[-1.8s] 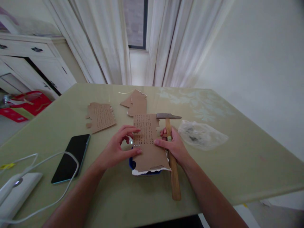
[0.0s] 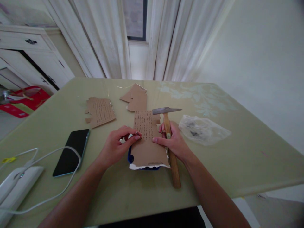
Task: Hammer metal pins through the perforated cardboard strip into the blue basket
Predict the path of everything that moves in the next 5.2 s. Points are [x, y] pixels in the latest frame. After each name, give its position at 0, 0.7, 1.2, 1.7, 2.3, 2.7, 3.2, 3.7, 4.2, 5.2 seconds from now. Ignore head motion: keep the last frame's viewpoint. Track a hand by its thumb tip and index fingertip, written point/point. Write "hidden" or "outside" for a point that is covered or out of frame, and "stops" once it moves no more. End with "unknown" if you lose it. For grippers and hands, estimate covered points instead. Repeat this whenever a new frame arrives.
wooden-handled hammer: [170, 143] [170, 142] [170, 143] [171, 142] [188, 130] [180, 130] [179, 139] [167, 145] [175, 144] [168, 150]
left hand: [139, 136]/[139, 137] [140, 137]/[141, 138] [140, 136]/[141, 137] [141, 138]/[143, 139] [143, 138]/[144, 138] [143, 139]/[144, 139] [145, 142]/[145, 138] [147, 145]/[145, 135] [145, 146]/[145, 128] [115, 132]/[115, 134]
right hand: [153, 139]/[163, 131] [153, 139]/[163, 132] [152, 139]/[162, 132] [156, 133]/[163, 131] [169, 129]/[183, 138] [163, 130]/[173, 138] [161, 134]/[172, 144] [157, 143]/[165, 149] [166, 124]/[173, 125] [154, 137]/[163, 131]

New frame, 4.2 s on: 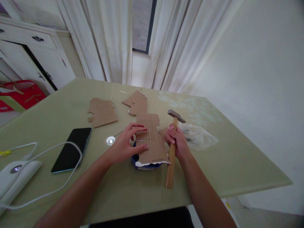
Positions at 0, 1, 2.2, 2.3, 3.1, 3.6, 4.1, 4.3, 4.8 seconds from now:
wooden-handled hammer: [173, 146] [166, 152] stops
small metal pin: hidden [119, 134] [145, 137] stops
left hand: [147, 146]/[147, 130] [115, 132]/[114, 135] [143, 138]/[144, 138] stops
right hand: [166, 128]/[171, 129] [155, 138]/[161, 134] stops

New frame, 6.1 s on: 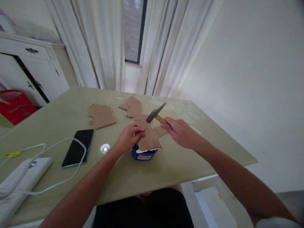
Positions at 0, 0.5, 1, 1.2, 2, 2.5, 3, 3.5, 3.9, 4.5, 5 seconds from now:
wooden-handled hammer: [171, 127] [165, 133] [166, 134] [169, 128] [163, 132] [162, 134] [166, 136] [163, 143] stops
left hand: [145, 133]/[145, 134] [145, 133]/[145, 135] [146, 138]/[144, 135] [146, 138]/[144, 135] [145, 137]/[144, 135] [145, 138]/[143, 131] [144, 136]/[138, 120] [142, 133]/[131, 122] [135, 126]/[135, 126] [131, 125]/[136, 126] [120, 132]/[117, 135]
right hand: [161, 126]/[166, 131] [157, 129]/[162, 134] [157, 132]/[161, 136] [159, 125]/[163, 130] [155, 131]/[159, 134] [154, 133]/[158, 137] [160, 119]/[163, 125] [153, 131]/[159, 131] [151, 133]/[158, 132] stops

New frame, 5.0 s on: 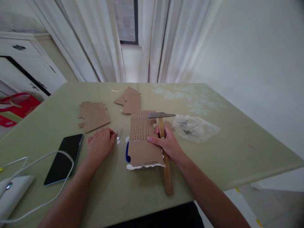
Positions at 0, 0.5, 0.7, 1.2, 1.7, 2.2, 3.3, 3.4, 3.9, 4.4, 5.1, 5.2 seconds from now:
wooden-handled hammer: [164, 150] [163, 152] [162, 152] [162, 153] [162, 153] [165, 153] [169, 142] [174, 135] [169, 141] [169, 142] [167, 147] [168, 146]
blue plastic basket: [142, 161] [140, 164] [139, 165] [139, 168] stops
small metal pin: [117, 133] [128, 131] [136, 139] [138, 141] [142, 141] [142, 140] [142, 140] [143, 140] [142, 141] hidden hidden hidden
left hand: [115, 134]/[112, 137] [127, 132]/[126, 131] [134, 138]/[133, 138] [137, 140]/[138, 141] [140, 142]/[141, 143] [140, 142]/[141, 142] [141, 142]/[143, 142] [141, 142]/[144, 142] [141, 142]/[142, 143] [145, 148]/[142, 139] [137, 140]/[135, 125] [134, 137]/[132, 124]
right hand: [148, 138]/[158, 134] [146, 141]/[156, 136] [145, 142]/[155, 137] [145, 143]/[155, 137] [145, 142]/[155, 137] [148, 136]/[156, 136] [153, 137]/[164, 145] [154, 134]/[164, 142] [154, 137]/[162, 145] [153, 140]/[160, 147] [155, 128]/[162, 129] [155, 129]/[162, 129]

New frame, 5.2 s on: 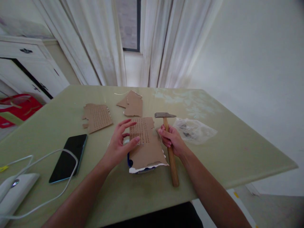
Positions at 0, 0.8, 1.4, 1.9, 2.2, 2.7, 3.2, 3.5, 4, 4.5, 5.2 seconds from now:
wooden-handled hammer: [170, 146] [170, 152] [168, 156] [166, 157] [166, 157] [166, 157] [166, 159] [172, 154] [182, 145] [173, 144] [172, 145]
small metal pin: hidden [122, 133] [138, 140] [142, 142] [143, 142] [143, 143] [145, 145] [146, 144] stops
left hand: [138, 138]/[135, 125] [120, 134]/[119, 136] [136, 140]/[136, 139] [140, 143]/[142, 143] [140, 143]/[142, 143] [141, 144]/[142, 144] [144, 146]/[144, 147] [146, 145]/[146, 146] stops
right hand: [157, 130]/[163, 131] [163, 127]/[168, 134] [154, 135]/[159, 136] [148, 148]/[154, 138] [149, 147]/[153, 137] [149, 147]/[154, 138] [147, 146]/[153, 138] [163, 129]/[163, 134] [167, 141]/[175, 150] [161, 140]/[170, 148] [161, 142]/[167, 148]

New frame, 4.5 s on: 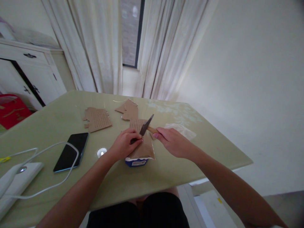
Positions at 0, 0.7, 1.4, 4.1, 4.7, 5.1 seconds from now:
wooden-handled hammer: [162, 136] [162, 138] [159, 144] [160, 146] stops
left hand: [142, 140]/[141, 143] [142, 140]/[141, 143] [144, 145]/[142, 134] unknown
right hand: [154, 133]/[161, 139] [154, 135]/[158, 140] [152, 141]/[155, 145] [156, 128]/[159, 133] stops

